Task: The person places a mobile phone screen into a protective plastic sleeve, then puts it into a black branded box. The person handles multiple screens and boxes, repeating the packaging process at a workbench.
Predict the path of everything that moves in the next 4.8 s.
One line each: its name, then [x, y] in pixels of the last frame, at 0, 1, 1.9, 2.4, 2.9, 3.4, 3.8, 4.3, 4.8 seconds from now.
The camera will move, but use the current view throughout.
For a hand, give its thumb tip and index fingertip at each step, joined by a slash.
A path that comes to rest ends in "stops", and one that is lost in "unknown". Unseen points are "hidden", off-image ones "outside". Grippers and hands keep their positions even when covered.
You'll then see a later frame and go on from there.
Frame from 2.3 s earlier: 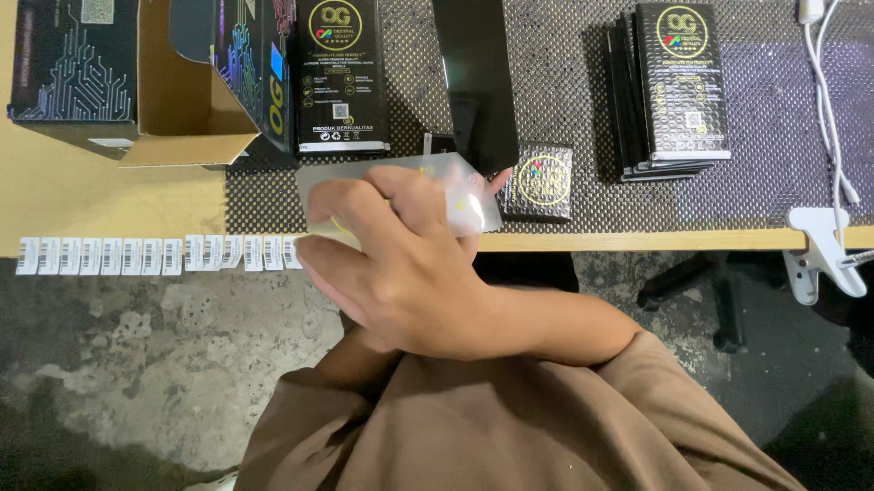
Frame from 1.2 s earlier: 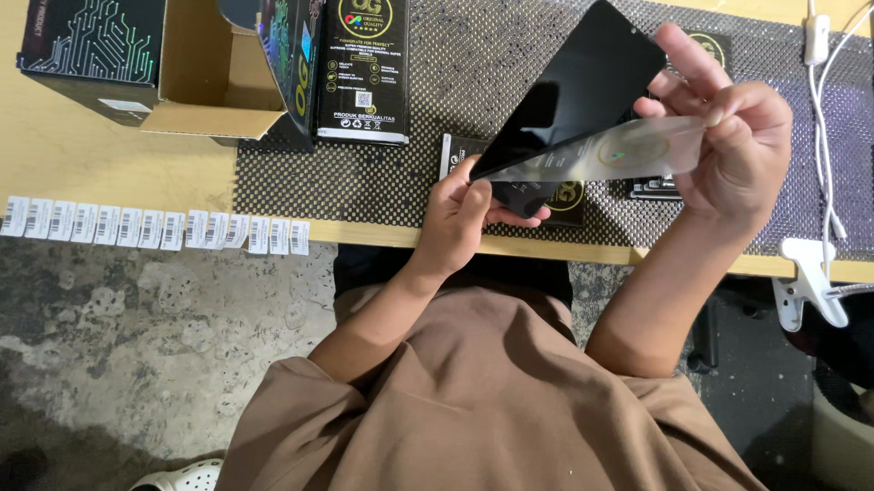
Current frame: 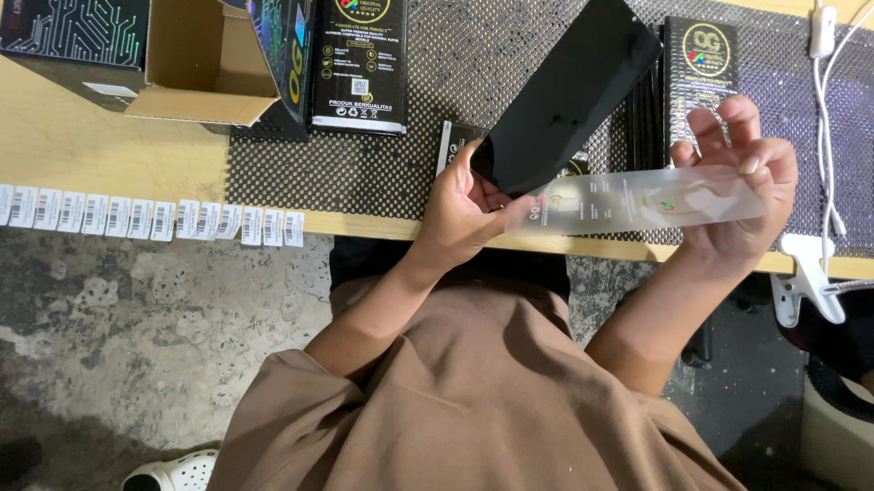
phone screen with orange flex cable: [565, 95] [588, 99] [586, 98] [579, 94] [586, 97] [614, 134] [607, 136] [611, 133] [590, 117]
clear protective film with OG logo: [635, 199] [609, 125] [591, 95] [579, 94] [586, 97] [615, 131] [607, 136] [612, 130] [590, 114]
left hand: [537, 204]/[519, 145] [544, 209]/[532, 171] [539, 198]/[528, 155] [538, 199]/[528, 161] [540, 201]/[526, 159] [540, 208]/[530, 142] [523, 183]/[530, 153] [483, 159]/[536, 166] [521, 170]/[536, 142]
right hand: [749, 163]/[741, 169] [741, 86]/[744, 98] [533, 238]/[525, 169] [718, 126]/[714, 83] [560, 179]/[550, 156] [624, 169]/[601, 167] [605, 170]/[594, 177] [618, 163]/[604, 168] [540, 175]/[568, 152]

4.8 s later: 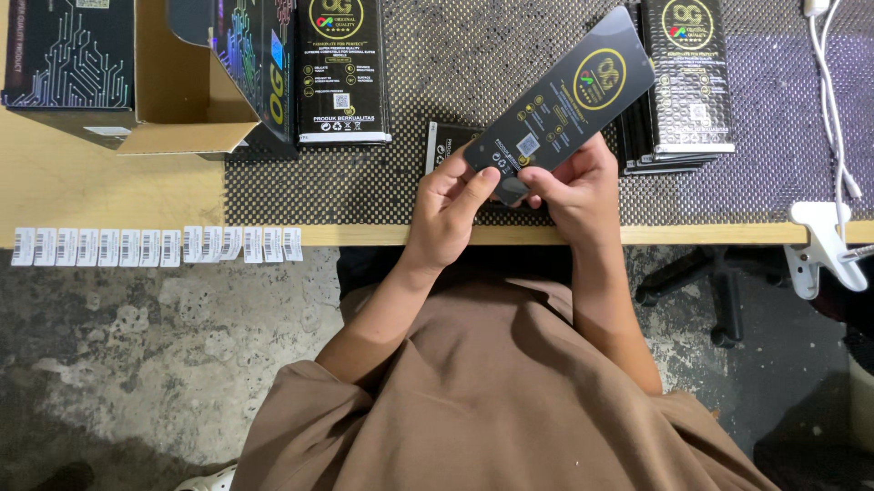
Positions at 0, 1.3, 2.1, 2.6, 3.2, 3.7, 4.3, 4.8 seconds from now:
phone screen with orange flex cable: [561, 109] [561, 100] [553, 91] [543, 82] [545, 79] [547, 79] [547, 82] [575, 92]
clear protective film with OG logo: [561, 106] [561, 100] [553, 91] [543, 82] [545, 79] [547, 79] [547, 82] [575, 92]
left hand: [495, 169]/[508, 140] [487, 163]/[498, 151] [487, 163]/[489, 135] [478, 159]/[480, 136] [484, 157]/[488, 140] [484, 161]/[490, 150] [487, 163]/[495, 159] [498, 182]/[495, 143]
right hand: [521, 171]/[548, 146] [504, 181]/[538, 151] [499, 170]/[525, 139] [507, 163]/[536, 106] [503, 159]/[531, 107] [508, 162]/[538, 110] [499, 171]/[534, 109] [558, 161]/[551, 123]

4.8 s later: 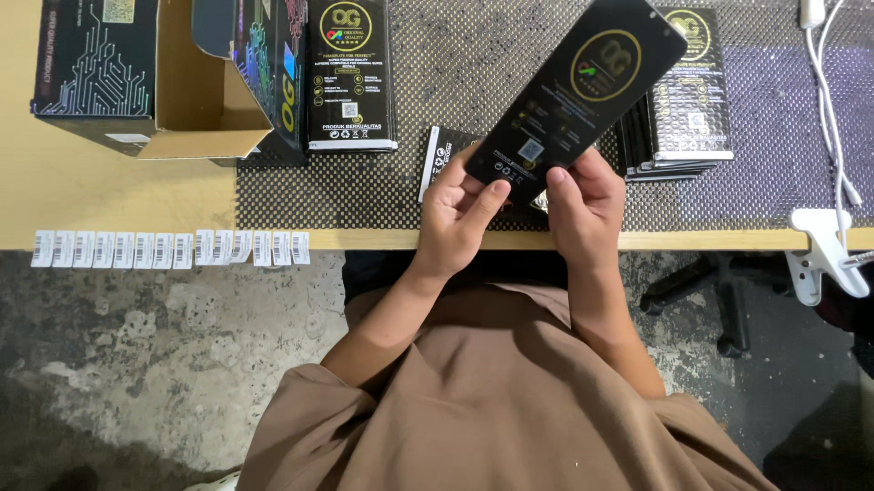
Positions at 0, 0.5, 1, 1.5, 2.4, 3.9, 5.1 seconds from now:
phone screen with orange flex cable: [575, 100] [542, 191] [535, 194] [545, 105] [488, 136] [496, 138] [499, 147]
clear protective film with OG logo: [575, 100] [542, 191] [535, 194] [548, 105] hidden hidden hidden
white barcode sticker: [300, 247] [300, 247] [300, 247] [300, 247] [300, 247] [307, 257] [496, 132]
left hand: [500, 187]/[497, 149] [518, 143]/[514, 77] [482, 115]/[511, 95] [525, 189]/[522, 107] [481, 235]/[508, 152] [464, 225]/[474, 153] [489, 215]/[505, 187]
right hand: [558, 167]/[552, 130] [563, 230]/[548, 220] [556, 239]/[547, 222] [518, 193]/[527, 141] [501, 299]/[490, 286] [335, 328]/[304, 266] [487, 128]/[507, 126]

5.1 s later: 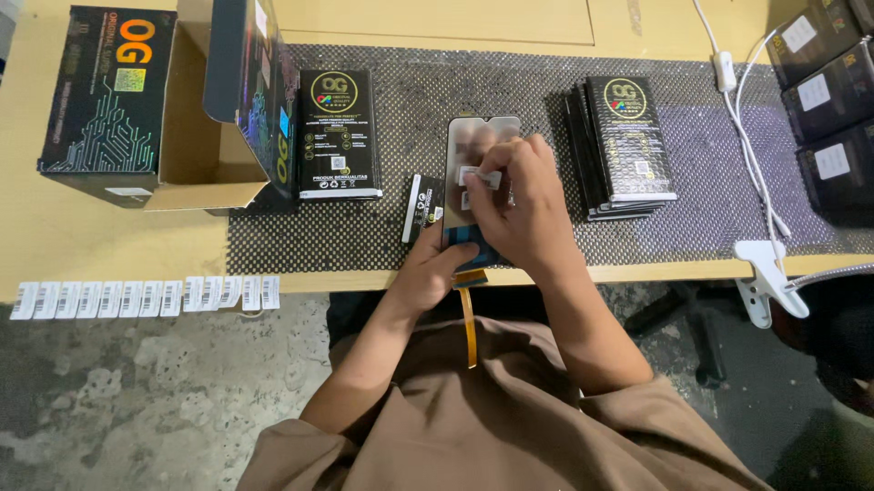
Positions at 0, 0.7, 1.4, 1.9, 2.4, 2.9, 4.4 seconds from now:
phone screen with orange flex cable: [481, 191] [473, 193] [475, 199] [485, 206] [465, 192] [478, 209] [648, 229]
black OG bubble sleeve: [471, 221] [471, 221] [471, 221] [471, 221] [471, 221] [471, 221] [461, 242]
white barcode sticker: [478, 177] [470, 175] [470, 182] [481, 191] [459, 173] [478, 193] hidden
left hand: [474, 253]/[487, 226] [475, 246]/[492, 224] [474, 250]/[492, 228] [489, 263]/[504, 237] [452, 257]/[495, 207] [491, 309]/[508, 229] [494, 287]/[504, 192]
right hand: [471, 174]/[489, 172] [480, 164]/[542, 148] [513, 209]/[561, 191] [508, 173]/[564, 160] [537, 387]/[528, 350] [561, 365]/[529, 318] [655, 249]/[669, 227]

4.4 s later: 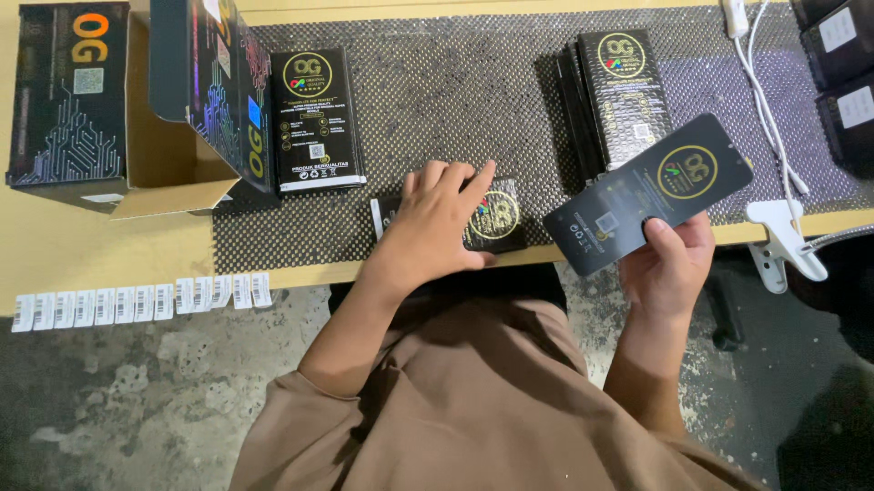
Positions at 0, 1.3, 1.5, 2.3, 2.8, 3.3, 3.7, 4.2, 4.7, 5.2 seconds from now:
phone screen with orange flex cable: [647, 195] [548, 206] hidden hidden hidden hidden hidden hidden hidden hidden
clear protective film with OG logo: [647, 195] [548, 206] hidden hidden hidden hidden hidden hidden hidden hidden
black OG bubble sleeve: [451, 222] [478, 236] [481, 232] [675, 81] [626, 93] stops
black OG bubble sleeve: [315, 120] [315, 120] [315, 120] [318, 119] [333, 141] [338, 152] [452, 198] [510, 190] [493, 205] [503, 232]
left hand: [487, 266]/[492, 166] [521, 265]/[500, 168] [521, 265]/[497, 165] [354, 207]/[358, 153] [351, 215]/[372, 179] [334, 213]/[356, 183] [424, 263]/[429, 269] [501, 246]/[445, 156] [472, 255]/[449, 165] [470, 266]/[469, 188]
right hand: [655, 216]/[670, 191] [562, 249]/[554, 211] [558, 254]/[554, 201] [690, 103]/[722, 67] [645, 108]/[669, 86] [682, 91]/[716, 68] [590, 185]/[562, 132] [580, 218]/[608, 181] [591, 220]/[583, 203] [564, 245]/[540, 247]

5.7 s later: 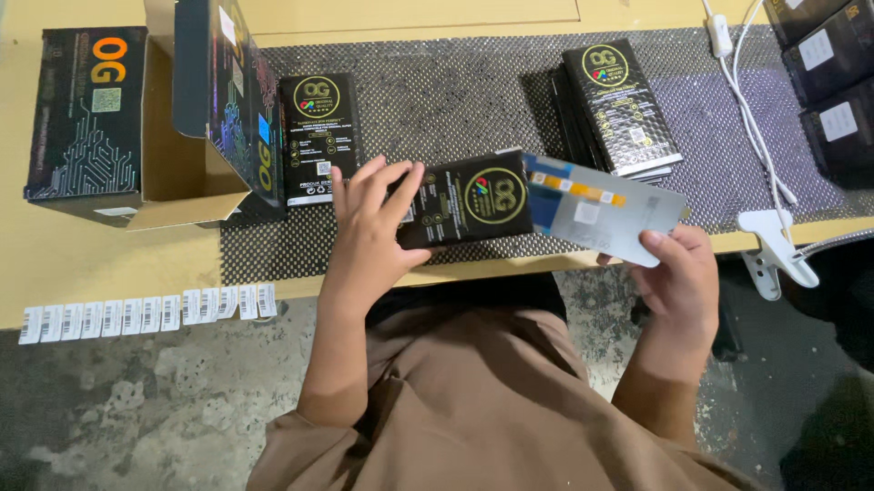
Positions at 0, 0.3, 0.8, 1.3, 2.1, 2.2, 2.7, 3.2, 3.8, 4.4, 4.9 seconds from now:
black OG bubble sleeve: [457, 202] [449, 201] [435, 206] stops
phone screen with orange flex cable: [604, 209] [626, 194] [541, 222] [471, 124] [458, 111] [456, 124] [454, 134] [455, 132] [452, 122] [439, 120] [432, 122]
left hand: [427, 254]/[422, 163] [455, 251]/[416, 164] [484, 270]/[529, 243] [460, 208]/[459, 133] [443, 172]/[424, 103] [444, 174]/[444, 123] [451, 179]/[482, 154] [447, 179]/[480, 156] [442, 181]/[475, 154] [428, 172]/[458, 136] [422, 158]/[452, 130]
right hand: [644, 228]/[642, 250] [679, 234]/[650, 206] [584, 167]/[591, 201] [511, 181]/[496, 190] [452, 205]/[454, 222] [450, 205]/[455, 209] [472, 205]/[475, 241] [496, 201]/[489, 227] [453, 218]/[455, 220] [451, 265]/[453, 282] [463, 292]/[463, 304]

